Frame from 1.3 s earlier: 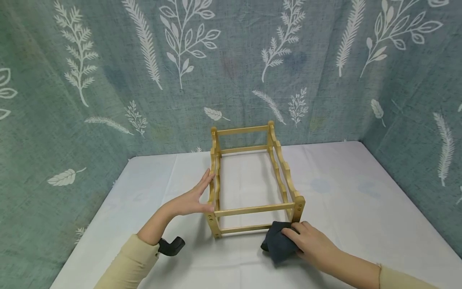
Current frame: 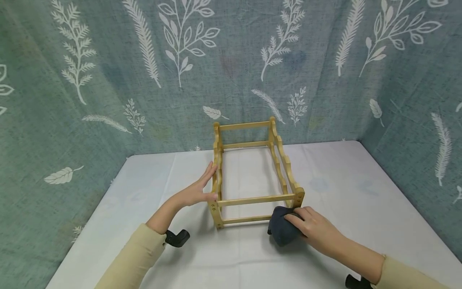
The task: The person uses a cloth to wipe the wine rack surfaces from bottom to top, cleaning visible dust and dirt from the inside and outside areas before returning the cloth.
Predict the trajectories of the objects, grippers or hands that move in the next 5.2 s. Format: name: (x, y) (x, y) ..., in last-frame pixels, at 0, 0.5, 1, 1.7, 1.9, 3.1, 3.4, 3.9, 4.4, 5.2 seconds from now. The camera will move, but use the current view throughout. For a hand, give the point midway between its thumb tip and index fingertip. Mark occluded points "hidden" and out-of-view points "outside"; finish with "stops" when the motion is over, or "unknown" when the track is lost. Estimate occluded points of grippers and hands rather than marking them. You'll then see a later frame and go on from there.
dark gray cloth: (284, 226) (242, 234) (236, 235) (293, 214) (286, 213) (282, 211) (268, 216) (208, 225) (213, 234) (210, 236)
right hand: (282, 224) (239, 233) (235, 234) (289, 214) (280, 211) (281, 208) (266, 213) (207, 224) (212, 230) (209, 232)

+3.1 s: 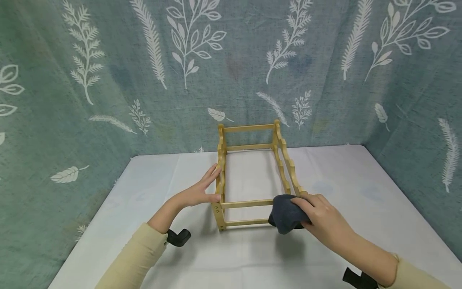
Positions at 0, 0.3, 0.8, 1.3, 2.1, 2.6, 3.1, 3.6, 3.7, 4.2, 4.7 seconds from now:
dark gray cloth: (287, 214) (273, 218) (212, 226) (217, 235) (213, 238) (219, 224) (280, 210) (316, 191) (315, 182) (281, 160) (272, 168)
wooden wine rack: (256, 175) (256, 175) (256, 175) (256, 175) (256, 175) (256, 175) (256, 175) (259, 177) (261, 179) (276, 190) (284, 194)
right hand: (286, 211) (271, 215) (211, 225) (216, 232) (213, 233) (220, 221) (279, 206) (313, 187) (313, 178) (273, 152) (256, 160)

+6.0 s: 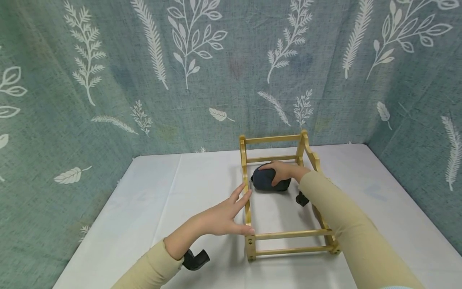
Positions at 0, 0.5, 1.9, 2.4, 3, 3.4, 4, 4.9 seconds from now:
dark gray cloth: (270, 177) (252, 166) (254, 164) (277, 162) (267, 157) (255, 147) (287, 143) (287, 142)
right hand: (256, 176) (243, 163) (246, 163) (269, 161) (257, 156) (248, 147) (276, 143) (276, 143)

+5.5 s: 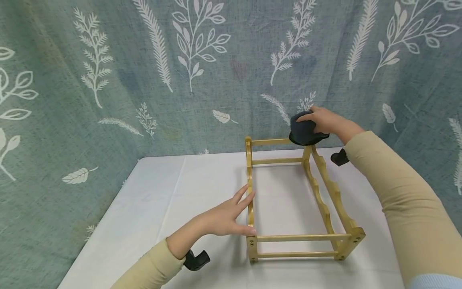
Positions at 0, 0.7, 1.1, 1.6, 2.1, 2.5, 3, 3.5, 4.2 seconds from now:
dark gray cloth: (306, 129) (309, 131) (316, 135) (334, 146) (342, 160) (340, 140) (334, 158) (334, 170) (232, 226)
wooden wine rack: (292, 198) (290, 198) (283, 196) (270, 192) (268, 186) (268, 186) (272, 181) (274, 172) (274, 172)
left hand: (247, 208) (245, 206) (229, 195) (206, 186) (198, 165) (218, 192) (218, 195) (210, 181) (209, 180)
right hand: (296, 126) (302, 129) (310, 133) (324, 145) (333, 158) (332, 140) (327, 156) (327, 169) (227, 223)

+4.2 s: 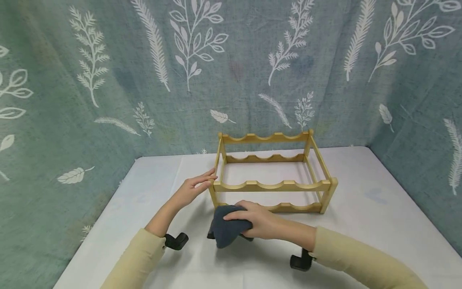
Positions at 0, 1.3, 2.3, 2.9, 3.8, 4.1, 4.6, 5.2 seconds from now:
dark gray cloth: (229, 226) (317, 219) (234, 219) (257, 221) (321, 222) (290, 216) (217, 196) (280, 198)
right hand: (225, 223) (309, 218) (227, 216) (249, 216) (310, 218) (279, 212) (213, 195) (274, 195)

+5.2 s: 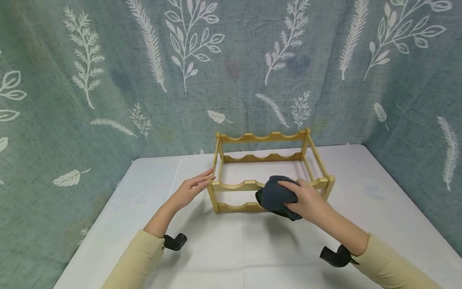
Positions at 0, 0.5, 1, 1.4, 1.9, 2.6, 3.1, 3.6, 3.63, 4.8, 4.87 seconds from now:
dark gray cloth: (279, 197) (324, 197) (333, 198) (288, 199) (238, 196) (316, 196) (330, 187) (296, 139) (293, 139) (234, 172) (235, 172)
right hand: (272, 194) (319, 195) (325, 194) (283, 195) (235, 197) (309, 194) (321, 180) (289, 134) (285, 134) (224, 169) (225, 170)

